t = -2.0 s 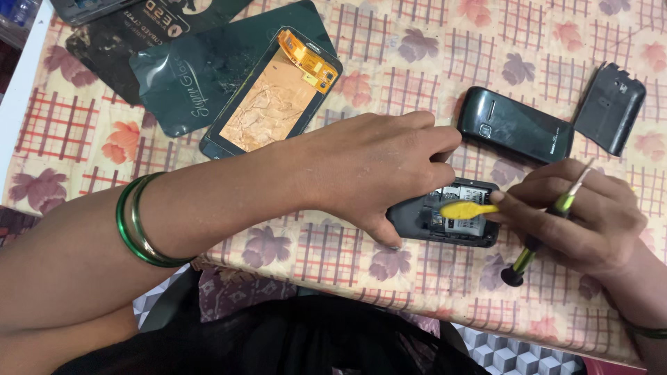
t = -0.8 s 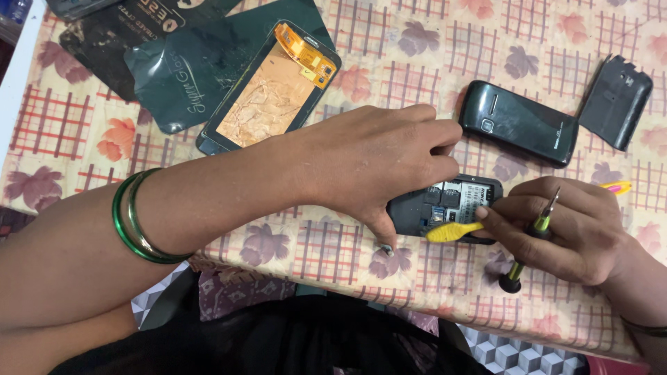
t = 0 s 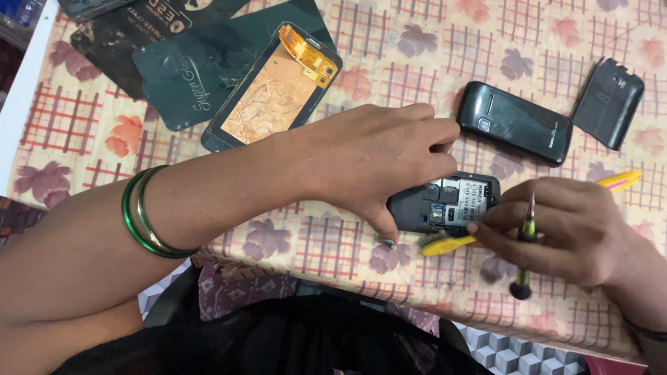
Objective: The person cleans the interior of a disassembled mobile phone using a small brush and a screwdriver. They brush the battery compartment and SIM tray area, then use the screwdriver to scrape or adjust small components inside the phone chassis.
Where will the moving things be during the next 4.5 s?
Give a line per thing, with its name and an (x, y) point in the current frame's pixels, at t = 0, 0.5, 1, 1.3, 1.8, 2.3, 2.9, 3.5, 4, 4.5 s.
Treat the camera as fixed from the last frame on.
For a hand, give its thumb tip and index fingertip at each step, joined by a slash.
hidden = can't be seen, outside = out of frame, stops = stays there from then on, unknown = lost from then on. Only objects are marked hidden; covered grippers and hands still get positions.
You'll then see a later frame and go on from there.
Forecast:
yellow and pink toothbrush: (467, 240) (465, 235) (490, 215) (473, 227) (496, 200) (483, 239) (472, 238) (481, 202) (477, 239) (493, 231)
green and black screwdriver: (526, 242) (528, 240) (560, 219) (537, 230) (562, 217) (551, 245) (544, 241) (541, 216) (540, 175) (503, 180)
left hand: (383, 242)/(427, 175) (383, 241)/(428, 175) (394, 245)/(440, 176) (389, 241)/(437, 176) (387, 233)/(416, 176) (391, 231)/(416, 180) (390, 236)/(417, 182) (458, 211)/(438, 194) (425, 200)/(431, 185) (440, 192)/(445, 181)
right hand: (481, 245)/(483, 233) (469, 233)/(478, 227) (497, 222)/(502, 207) (480, 234)/(488, 224) (506, 215)/(515, 200) (483, 236)/(491, 228) (484, 239)/(491, 230) (481, 211)/(495, 194) (549, 169)/(494, 159) (532, 211)/(515, 176)

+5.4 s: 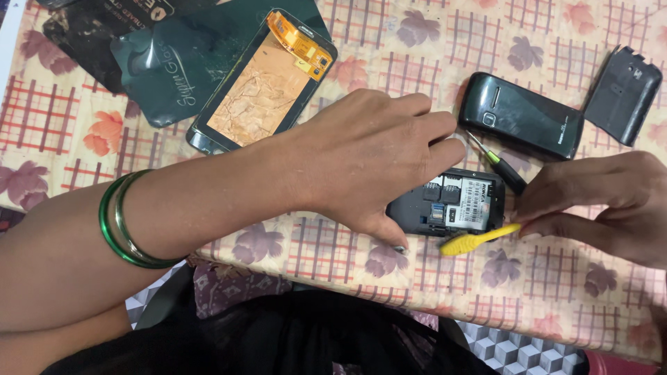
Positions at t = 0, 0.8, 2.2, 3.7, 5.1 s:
yellow and pink toothbrush: (493, 234) (475, 225) (483, 181) (469, 194) (466, 197)
left hand: (390, 241)/(441, 148) (392, 248)/(447, 159) (386, 244)/(432, 165) (383, 250)/(421, 149) (382, 255)/(422, 151)
right hand: (536, 232)/(525, 225) (517, 223)/(509, 211) (524, 184)/(526, 179) (494, 191)/(495, 187) (484, 184)/(492, 191)

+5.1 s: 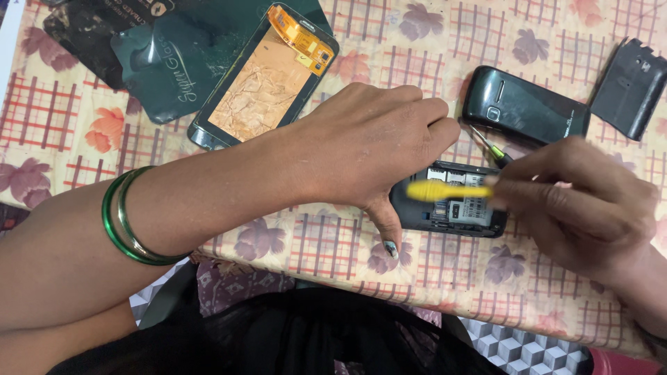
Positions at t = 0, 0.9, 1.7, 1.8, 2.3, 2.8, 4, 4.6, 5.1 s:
yellow and pink toothbrush: (467, 192) (488, 169) (477, 195) (487, 176) (494, 189) (485, 204) (497, 167) (494, 170) (501, 170)
left hand: (382, 250)/(422, 146) (389, 242)/(426, 146) stops
right hand: (485, 179)/(493, 185) (510, 180)/(520, 182) (517, 193)/(517, 193) (518, 188)/(522, 188) (537, 185)/(524, 179) (532, 203)/(521, 192) (526, 173)/(527, 162) (513, 176)/(520, 167) (533, 179)/(530, 170)

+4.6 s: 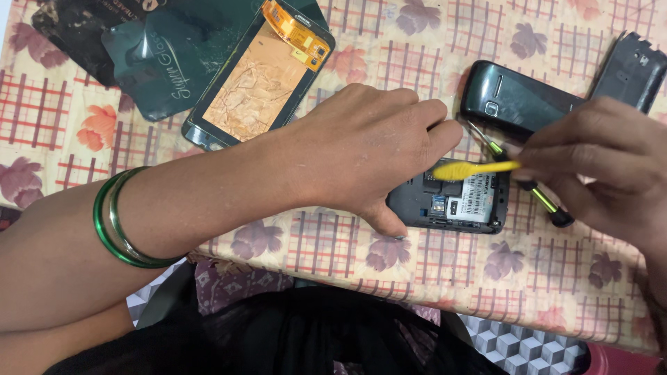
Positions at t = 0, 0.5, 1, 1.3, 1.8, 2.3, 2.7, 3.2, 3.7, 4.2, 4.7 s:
yellow and pink toothbrush: (492, 168) (499, 168) (496, 194) (499, 176) (494, 192) (507, 206) (501, 206) (486, 209) (502, 191) (489, 202) (496, 188)
right hand: (511, 174)/(518, 165) (531, 176)/(528, 168) (537, 188)/(522, 191) (539, 180)/(531, 178) (534, 190)/(519, 182) (540, 207)/(524, 195) (541, 208)/(522, 200) (536, 208)/(519, 201) (534, 198)/(523, 189) (542, 195)/(517, 189) (540, 182)/(530, 184)

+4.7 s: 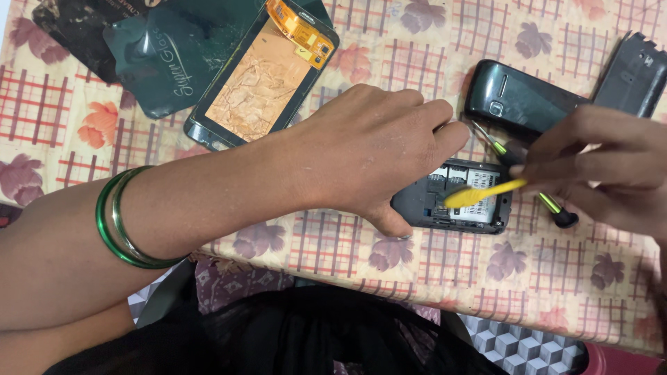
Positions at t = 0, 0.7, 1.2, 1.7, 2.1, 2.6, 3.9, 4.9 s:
yellow and pink toothbrush: (499, 189) (496, 198) (520, 208) (524, 215) (531, 198) (526, 205) (534, 197) (522, 212)
black phone with open battery compartment: (451, 196) (449, 196) (426, 187) (421, 188) (421, 188) (424, 187) (426, 192) (428, 194)
left hand: (393, 238)/(431, 144) (387, 230)/(434, 140) (353, 195)/(405, 130) (351, 198)/(401, 134) (352, 198)/(402, 135) (362, 202)/(405, 139) (362, 200)/(412, 142) (370, 198)/(404, 142)
right hand: (544, 183)/(534, 185) (550, 191)/(525, 184) (558, 201)/(550, 191) (551, 212)/(546, 204) (557, 196)/(548, 187) (555, 200)/(552, 187) (558, 198)/(549, 184) (557, 200)/(551, 190)

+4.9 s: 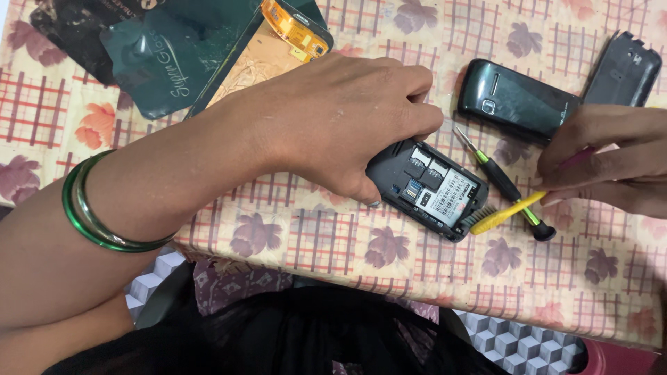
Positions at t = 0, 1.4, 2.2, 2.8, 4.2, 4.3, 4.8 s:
yellow and pink toothbrush: (521, 205) (528, 206) (528, 212) (512, 209) (475, 214) (491, 209) (490, 220)
black phone with open battery compartment: (427, 187) (446, 185) stops
left hand: (369, 193)/(402, 136) (392, 217)/(429, 134) (393, 222)/(419, 137) (396, 229)/(424, 138) (398, 237)/(435, 133) stops
right hand: (556, 193)/(550, 183) (557, 204)/(543, 192) (565, 211)/(556, 197) (544, 207)/(543, 189) (513, 219)/(516, 202) (523, 212)/(517, 194) (523, 225)/(523, 215)

